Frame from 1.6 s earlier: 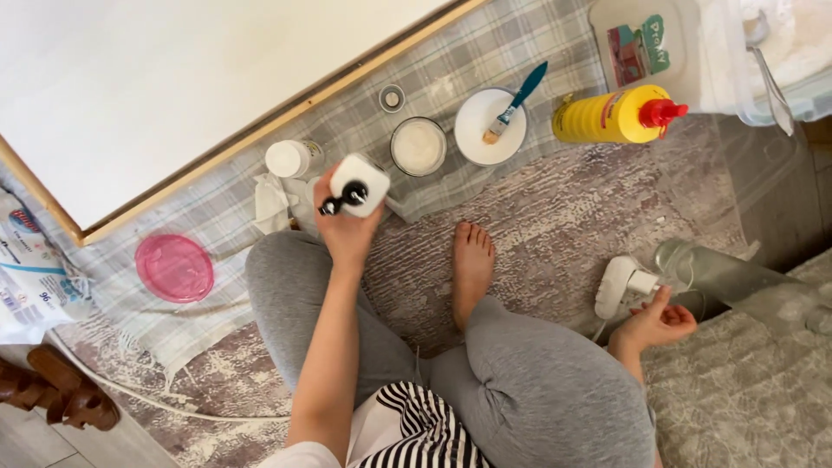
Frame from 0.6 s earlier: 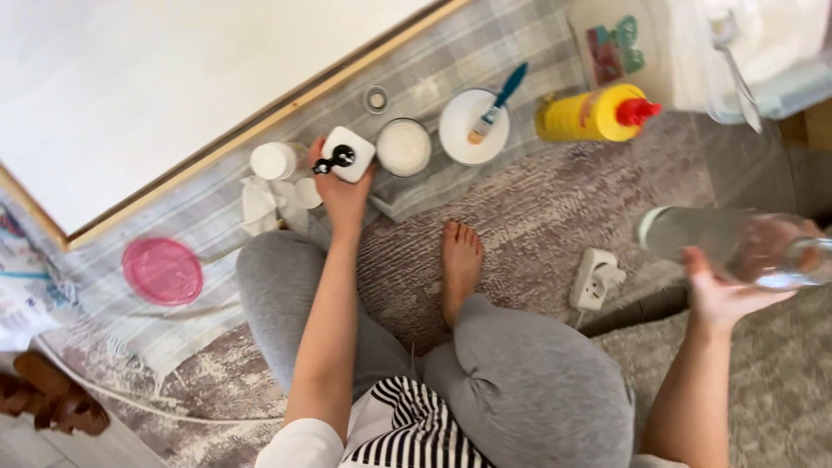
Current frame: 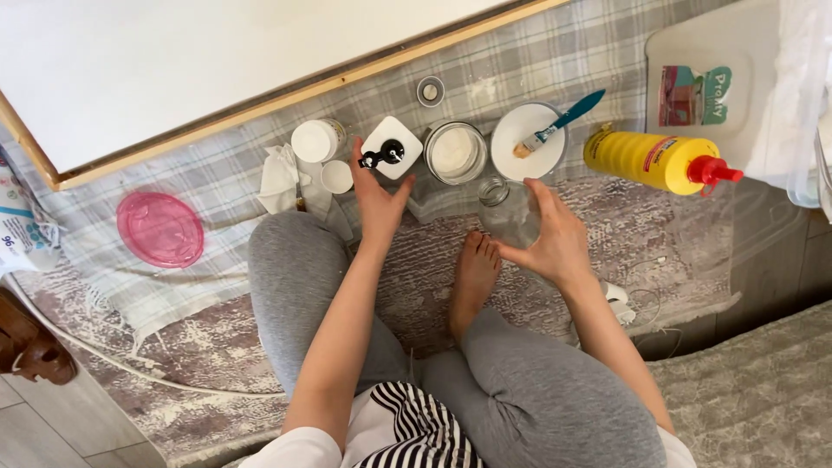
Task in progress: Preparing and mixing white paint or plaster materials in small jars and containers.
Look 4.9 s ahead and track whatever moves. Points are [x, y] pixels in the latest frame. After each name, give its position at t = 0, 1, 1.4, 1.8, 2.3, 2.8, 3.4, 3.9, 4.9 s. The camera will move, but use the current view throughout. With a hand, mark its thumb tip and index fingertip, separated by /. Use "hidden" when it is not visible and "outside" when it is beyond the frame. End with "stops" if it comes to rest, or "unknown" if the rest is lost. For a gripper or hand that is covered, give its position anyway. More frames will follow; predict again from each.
clear glass water bottle: [514, 218] [501, 203] [499, 202] [498, 201] [497, 202] [497, 202] [498, 203] [499, 201] [640, 256]
left hand: [413, 176]/[356, 138] [410, 170]/[355, 136] [409, 169]/[356, 135] [409, 169]/[357, 135] [409, 170]/[356, 135] [409, 170]/[357, 136] [409, 171]/[356, 135] [410, 171]/[357, 137] [473, 182]/[442, 123]
right hand: [499, 245]/[532, 177] [493, 240]/[522, 166] [491, 240]/[520, 166] [491, 240]/[520, 165] [490, 238]/[519, 165] [490, 238]/[520, 167] [490, 240]/[521, 167] [484, 232]/[523, 156] [617, 254]/[688, 258]

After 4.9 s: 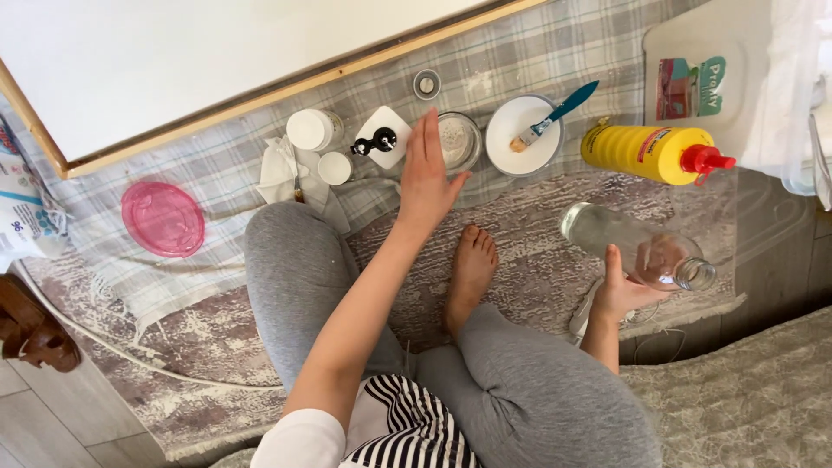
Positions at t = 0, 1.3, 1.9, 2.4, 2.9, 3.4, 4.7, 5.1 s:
glass jar of white powder: [454, 142] [451, 168] [449, 161] [450, 166] [453, 167] [453, 168] [454, 179] [452, 167]
left hand: [468, 174]/[436, 114] [464, 191]/[439, 138] stops

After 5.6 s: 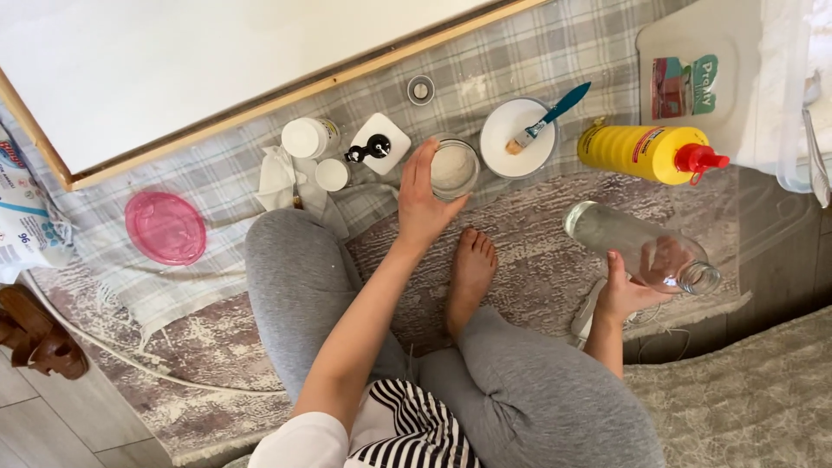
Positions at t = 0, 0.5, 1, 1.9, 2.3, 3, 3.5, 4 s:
clear glass water bottle: [640, 247] [670, 240] stops
glass jar of white powder: [452, 168] [457, 174] [451, 187] [465, 189] [471, 206] [509, 213] [506, 210] [519, 175]
left hand: [468, 194]/[437, 142] [475, 199]/[442, 143] [472, 225]/[429, 148] [313, 218]/[298, 201] [286, 243]/[264, 227] [272, 366]/[285, 353] [276, 373]/[280, 355] unknown
right hand: [617, 251]/[693, 253] [561, 256]/[595, 255] [444, 215]/[465, 154] [449, 217]/[480, 163] [459, 230]/[493, 172] [492, 236]/[526, 177] [490, 233]/[526, 175] [489, 204]/[547, 135]

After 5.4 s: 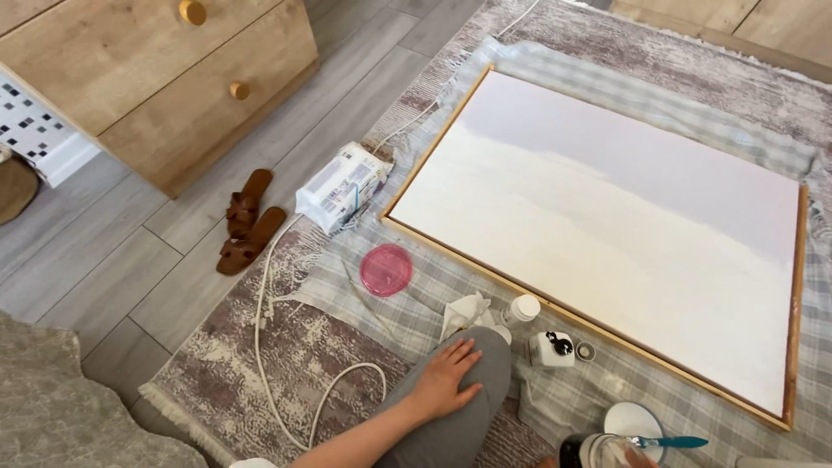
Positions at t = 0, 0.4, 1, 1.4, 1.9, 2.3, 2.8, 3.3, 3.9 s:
glass jar of white powder: hidden [622, 456] [589, 410] [590, 418] [597, 420] [589, 420] [594, 418] [598, 416] [579, 413]
left hand: [478, 386]/[478, 351] [478, 392]/[480, 361] [545, 405]/[568, 364] [571, 436]/[593, 383] [556, 448]/[588, 377] [545, 433]/[572, 373] [542, 426]/[565, 375] [543, 425]/[563, 373] [549, 426]/[573, 373]

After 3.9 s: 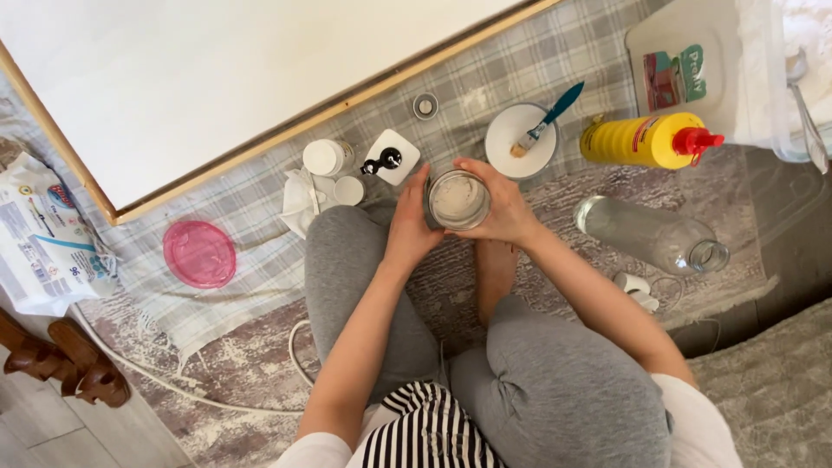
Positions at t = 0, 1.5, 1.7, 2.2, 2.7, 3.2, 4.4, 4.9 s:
clear glass water bottle: [650, 234] [650, 234] [643, 235] [563, 218] [494, 220] stops
glass jar of white powder: [459, 199] [466, 177] stops
left hand: [452, 228]/[426, 169] [482, 203]/[441, 152] [476, 206]/[439, 155] [470, 211]/[435, 157] stops
right hand: [449, 229]/[464, 164] [616, 264]/[661, 264] [623, 243]/[702, 239] [551, 245]/[599, 186] [505, 255]/[526, 188] [503, 257]/[525, 189] stops

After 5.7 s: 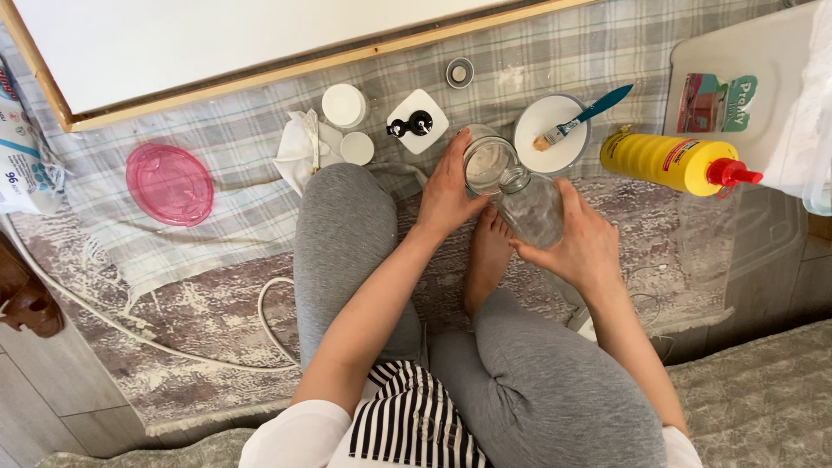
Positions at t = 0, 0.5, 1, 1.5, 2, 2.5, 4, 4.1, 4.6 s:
clear glass water bottle: [534, 211] [630, 234] [639, 243] stops
left hand: [490, 195]/[466, 131] [492, 191]/[471, 129] [499, 193]/[470, 128] [475, 188]/[469, 125] [433, 193]/[437, 176] stops
right hand: [515, 245]/[562, 177] [598, 234]/[678, 226] [589, 262]/[646, 258] [485, 198]/[537, 144] [475, 192]/[504, 134] [483, 193]/[499, 134] [476, 186]/[489, 125] stops

